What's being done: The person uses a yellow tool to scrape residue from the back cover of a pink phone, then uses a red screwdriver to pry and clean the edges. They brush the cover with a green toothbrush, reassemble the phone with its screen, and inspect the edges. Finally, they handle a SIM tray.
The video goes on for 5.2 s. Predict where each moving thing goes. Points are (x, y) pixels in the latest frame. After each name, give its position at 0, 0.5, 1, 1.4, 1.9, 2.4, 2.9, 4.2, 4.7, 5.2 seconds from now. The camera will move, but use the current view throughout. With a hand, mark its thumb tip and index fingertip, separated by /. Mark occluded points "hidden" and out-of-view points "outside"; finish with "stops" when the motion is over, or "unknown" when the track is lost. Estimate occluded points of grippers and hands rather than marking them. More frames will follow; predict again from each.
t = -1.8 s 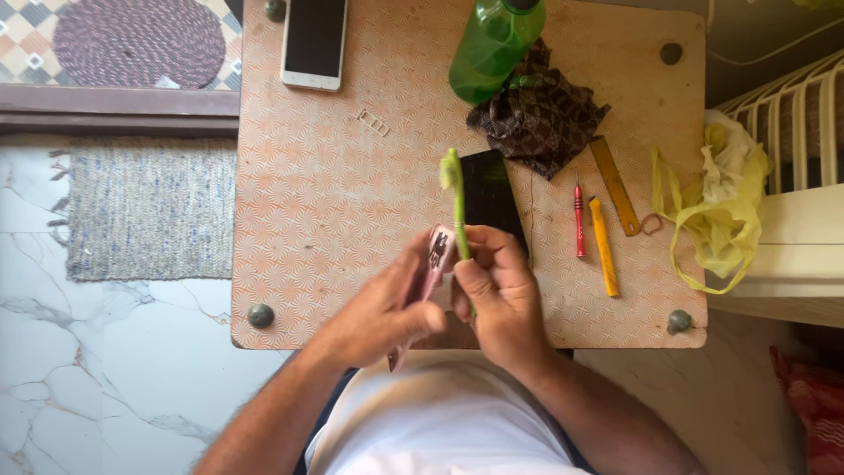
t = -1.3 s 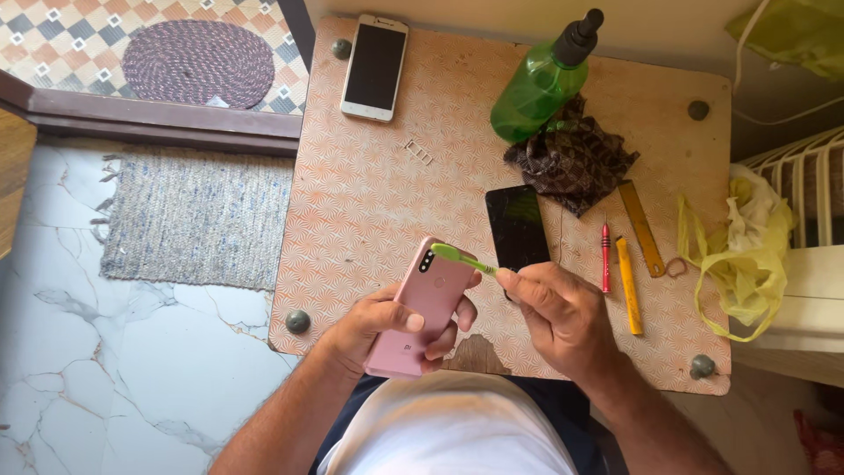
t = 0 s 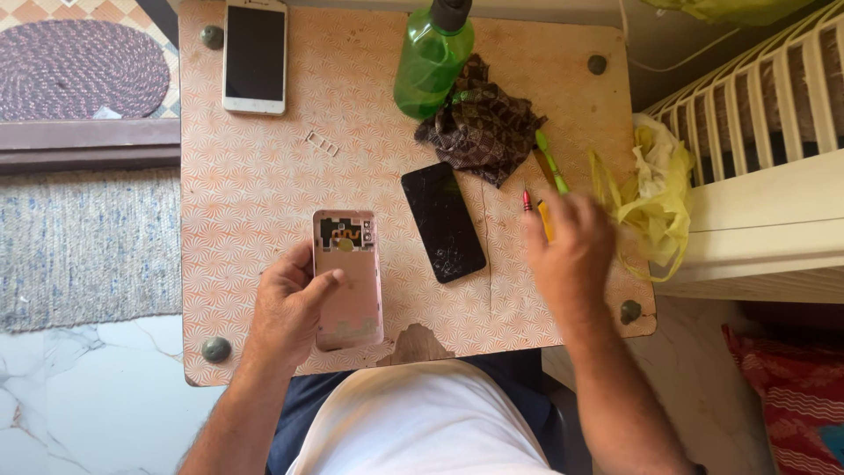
pink phone back cover: (347, 278) (353, 264) (357, 252) (362, 251) (378, 256) (362, 266) (363, 265) (361, 268) (402, 268) (400, 266)
black phone body with cracked screen: (443, 222) (435, 210) (454, 248) (444, 240) (426, 250) (385, 255) (377, 258) (355, 269) (395, 276) (395, 272)
left hand: (340, 273)/(344, 246) (341, 261)/(340, 235) (339, 249)/(359, 225) (325, 232)/(376, 209) (329, 234)/(396, 221) (293, 245)/(385, 202) (301, 246)/(384, 204) (357, 255)/(388, 237) (364, 279)/(356, 247) (367, 283)/(364, 261)
right hand: (518, 219)/(537, 194) (426, 254)/(458, 196) (502, 263)/(443, 234) (505, 227)/(431, 238) (452, 250)/(428, 210) (407, 254)/(415, 203) (400, 259)/(411, 207) (377, 283)/(397, 231) (425, 290)/(443, 269) (433, 281)/(439, 253)

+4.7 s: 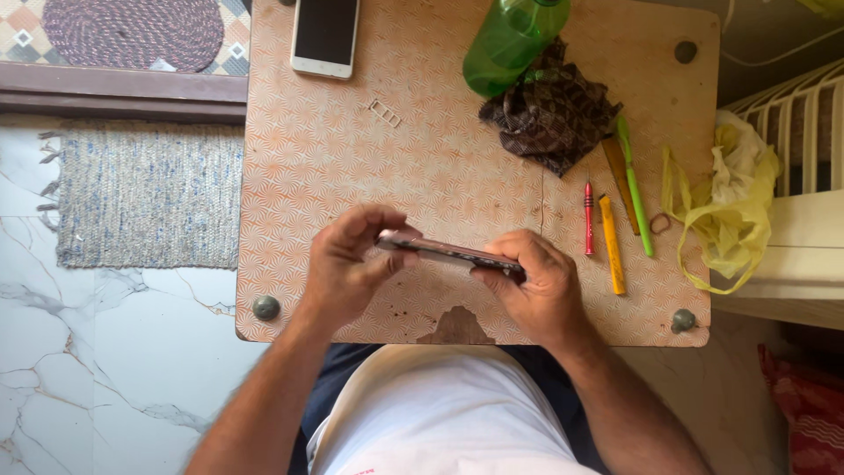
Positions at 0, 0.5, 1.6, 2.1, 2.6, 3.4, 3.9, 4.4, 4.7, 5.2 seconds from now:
pink phone back cover: (451, 249) (449, 246) (445, 256) (441, 253) (448, 238) (477, 254) (474, 225) (465, 208) (472, 205) (501, 235)
black phone body with cracked screen: (451, 257) (449, 253) (444, 266) (440, 261) (447, 250) (472, 262) (473, 247) (487, 217) (483, 227) (501, 245)
left hand: (412, 256)/(407, 223) (414, 261)/(414, 238) (433, 277)/(436, 260) (431, 274)/(431, 248) (438, 268)/(431, 236) (461, 271)/(458, 249) (416, 257)/(416, 217) (472, 279)/(458, 206) (467, 240)/(462, 215) (482, 262)/(476, 236)
right hand: (471, 274)/(492, 255) (479, 265)/(489, 238) (465, 286)/(480, 262) (450, 284)/(466, 255) (448, 268)/(458, 252) (492, 278)/(499, 249) (520, 253)/(528, 231) (518, 237)/(487, 225) (485, 261)/(484, 234) (500, 259)/(513, 224)

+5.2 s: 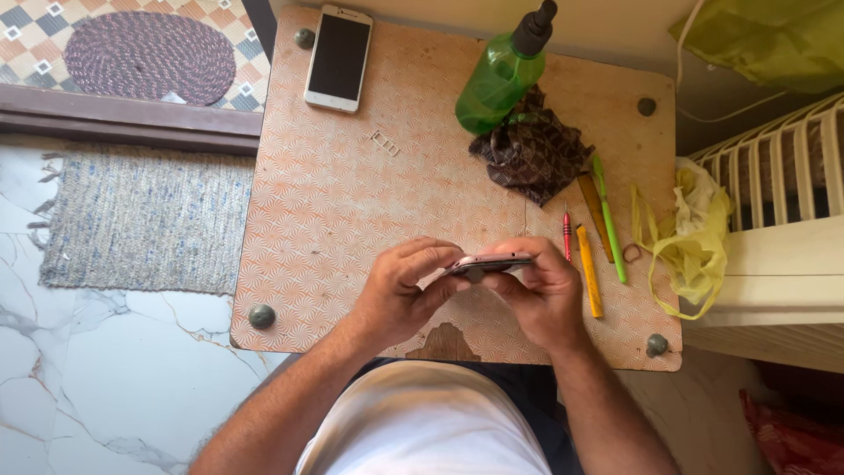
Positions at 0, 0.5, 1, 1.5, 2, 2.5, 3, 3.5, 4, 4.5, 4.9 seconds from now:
pink phone back cover: (488, 259) (519, 270) (492, 271) (483, 274) (478, 274) (474, 277) (463, 274) (438, 265) (435, 246) (431, 270) (434, 264)
black phone body with cracked screen: (488, 268) (522, 274) (492, 278) (485, 279) (477, 280) (473, 282) (462, 280) (438, 278) (433, 264) (434, 248) (437, 247)
left hand: (470, 283)/(465, 258) (505, 289)/(500, 267) (480, 289)/(475, 262) (475, 288)/(468, 264) (470, 291)/(470, 265) (462, 285)/(464, 265) (455, 283)/(450, 265) (430, 273)/(427, 255) (390, 260)/(391, 244) (391, 239)/(385, 216) (387, 229)/(389, 219)
right hand: (487, 281)/(499, 249) (510, 282)/(519, 259) (487, 293)/(498, 262) (474, 295)/(481, 268) (471, 299)/(480, 267) (458, 297)/(470, 270) (461, 296)/(468, 269) (445, 293)/(456, 271) (476, 287)/(483, 249) (483, 269)/(479, 223) (473, 269)/(479, 247)

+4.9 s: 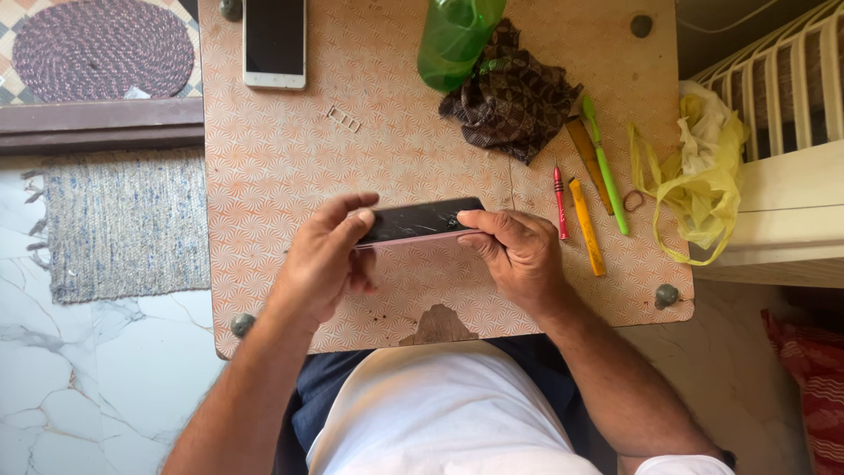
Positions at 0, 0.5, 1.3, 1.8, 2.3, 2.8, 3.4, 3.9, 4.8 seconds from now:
pink phone back cover: (418, 239) (440, 230) (439, 222) (456, 239) (459, 236) (442, 244) (396, 240) (397, 239) (463, 234)
black phone body with cracked screen: (418, 220) (440, 221) (438, 242) (455, 243) (459, 240) (442, 248) (397, 244) (397, 243) (463, 240)
left hand: (361, 209)/(366, 196) (429, 233)/(419, 222) (442, 244)/(431, 213) (450, 247)/(445, 235) (445, 241)/(440, 244) (418, 249)/(420, 248) (384, 246)/(375, 229) (398, 247)/(384, 232) (461, 249)/(453, 229)
right hand: (459, 239)/(463, 215) (457, 241)/(465, 218) (459, 259)/(463, 235) (456, 250)/(463, 230) (458, 247)/(463, 229) (443, 251)/(451, 232) (419, 260)/(422, 233) (415, 247)/(421, 231) (472, 250)/(470, 225)

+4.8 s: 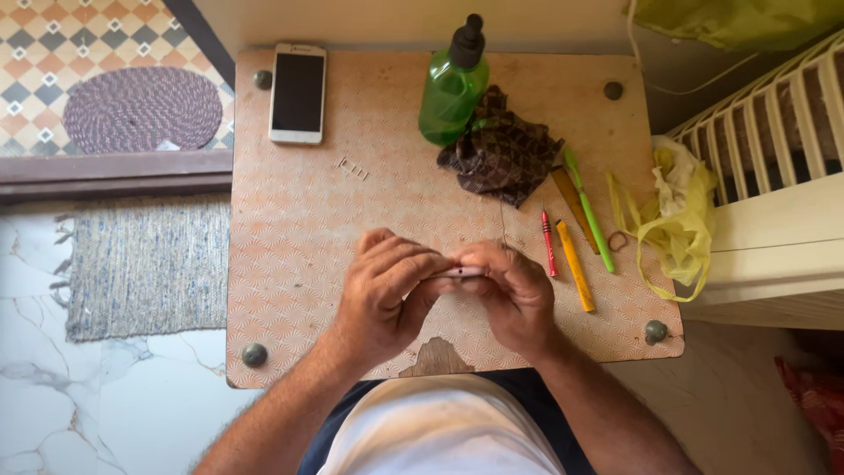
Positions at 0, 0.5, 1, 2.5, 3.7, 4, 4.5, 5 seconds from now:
pink phone back cover: (459, 272) (461, 286) (475, 259) (434, 269) (455, 227) (458, 233) (443, 226) (428, 221)
black phone body with cracked screen: (459, 277) (464, 290) (479, 263) (434, 273) (460, 244) (453, 249) (443, 242) (421, 224)
left hand: (457, 285)/(449, 266) (467, 299)/(460, 277) (468, 271)/(456, 259) (422, 279)/(412, 268) (459, 243)/(446, 236) (449, 251)/(438, 244) (420, 236)/(411, 229) (388, 184)/(403, 194)
right hand: (469, 287)/(467, 264) (478, 295)/(476, 270) (493, 270)/(491, 254) (459, 269)/(461, 256) (482, 248)/(492, 215) (473, 240)/(476, 226) (486, 231)/(488, 215) (461, 254)/(442, 239)

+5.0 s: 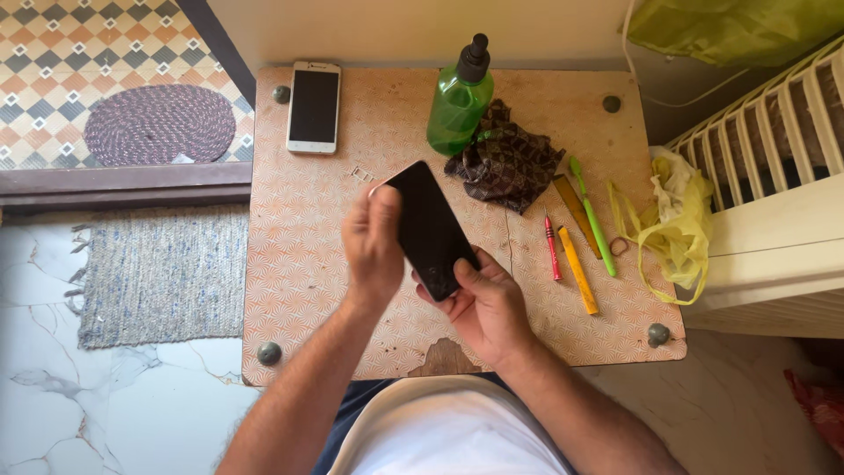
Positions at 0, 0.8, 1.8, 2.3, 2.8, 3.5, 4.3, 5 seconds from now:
pink phone back cover: (436, 227) (409, 217) (402, 235) (399, 244) (389, 237) (364, 218) (422, 231) (467, 241)
black phone body with cracked screen: (429, 231) hidden (413, 242) hidden hidden (379, 220) (430, 233) (475, 237)
left hand: (397, 192)/(411, 202) (363, 209)/(421, 159) (387, 199)/(391, 175) (375, 215)/(426, 174) (355, 198)/(380, 151) (367, 195)/(358, 160) (410, 208)/(410, 197) (354, 161)/(367, 163)
right hand: (467, 260)/(448, 245) (385, 349)/(387, 245) (425, 270)/(431, 235) (399, 322)/(403, 223) (387, 315)/(414, 243) (402, 286)/(409, 252) (447, 251)/(440, 233) (496, 228)/(475, 247)

